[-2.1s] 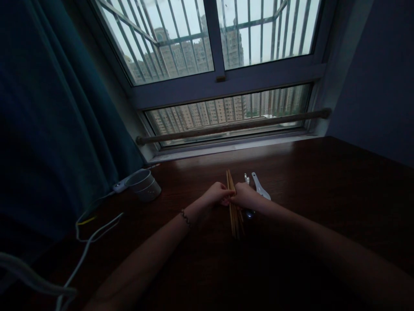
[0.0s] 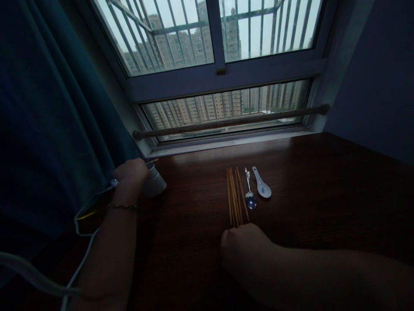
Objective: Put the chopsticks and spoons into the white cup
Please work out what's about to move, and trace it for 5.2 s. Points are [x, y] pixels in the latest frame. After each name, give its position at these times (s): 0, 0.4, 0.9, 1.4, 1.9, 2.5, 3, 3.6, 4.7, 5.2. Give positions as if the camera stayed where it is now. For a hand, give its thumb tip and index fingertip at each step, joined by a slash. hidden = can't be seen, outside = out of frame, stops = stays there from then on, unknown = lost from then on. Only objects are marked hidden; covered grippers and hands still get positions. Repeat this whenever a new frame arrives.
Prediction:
white cup: [153, 181] [221, 223] [261, 207] [287, 160] [284, 164] [282, 169] [282, 174] [287, 168] stops
pair of wooden chopsticks: [230, 200] [230, 200] [230, 200] [230, 200] [230, 200] [230, 200] [230, 200] [230, 187] [220, 202] [210, 192]
left hand: [155, 171]/[148, 170] [201, 215]/[198, 212] [224, 212]/[233, 175] [219, 227]/[233, 200] [215, 226]/[226, 199] [217, 224]/[228, 198] [215, 203]/[216, 201] [230, 182]/[225, 183] [226, 186]/[220, 186] [216, 175]/[210, 179]
right hand: [231, 264]/[237, 263] [234, 221]/[223, 187] [267, 180]/[270, 183] [289, 147]/[296, 143] [290, 150]/[291, 148] [289, 157]/[288, 155] [272, 161]/[275, 159] [229, 205]/[229, 207] [233, 202]/[233, 202] [231, 200]/[234, 196]

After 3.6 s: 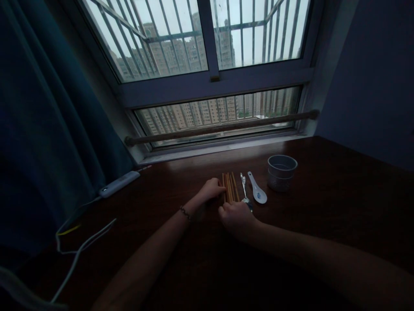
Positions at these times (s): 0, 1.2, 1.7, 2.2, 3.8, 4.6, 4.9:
pair of wooden chopsticks: [225, 194] [216, 209] [205, 200] [201, 185] [269, 146] stops
pair of wooden chopsticks: [230, 192] [229, 202] [228, 212] [227, 212] [240, 226] [291, 117] [278, 139]
pair of wooden chopsticks: [235, 190] [235, 190] [235, 190] [235, 190] [235, 190] [239, 207] [239, 208]
left hand: [225, 189]/[221, 190] [222, 193]/[216, 193] [211, 182]/[205, 186] [204, 169]/[201, 175] [265, 139]/[258, 141] [235, 183]/[228, 185] [234, 184]/[229, 184]
right hand: [224, 213]/[225, 215] [229, 209]/[228, 210] [227, 207]/[229, 203] [226, 210]/[227, 205] [223, 211]/[228, 208] [286, 135]/[291, 130] [276, 151]/[282, 150]

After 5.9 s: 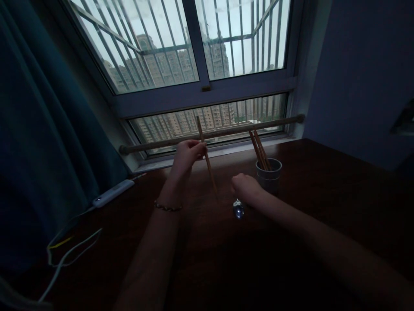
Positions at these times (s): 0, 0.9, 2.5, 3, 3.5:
pair of wooden chopsticks: [208, 158] [253, 146] [250, 150] stops
white ceramic spoon: [248, 192] [248, 192] [278, 156] [274, 163] hidden
left hand: [206, 142]/[205, 146] [250, 143]/[249, 145] [234, 188]/[231, 189] stops
right hand: [236, 187]/[236, 188] [226, 204]/[228, 204] [281, 143]/[280, 144] [276, 156]/[275, 160] [249, 163]/[249, 165]

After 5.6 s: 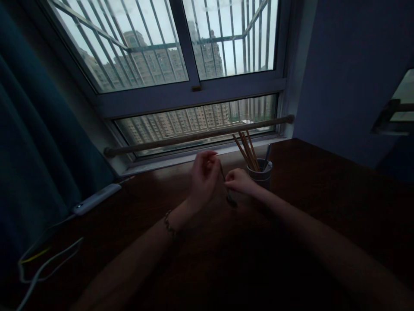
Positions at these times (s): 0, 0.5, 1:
metal spoon: [226, 184] [276, 141] hidden
left hand: [221, 162]/[219, 156] [215, 250]/[221, 244] [215, 250]/[222, 244]
right hand: [225, 184]/[228, 185] [275, 139]/[275, 147] unknown

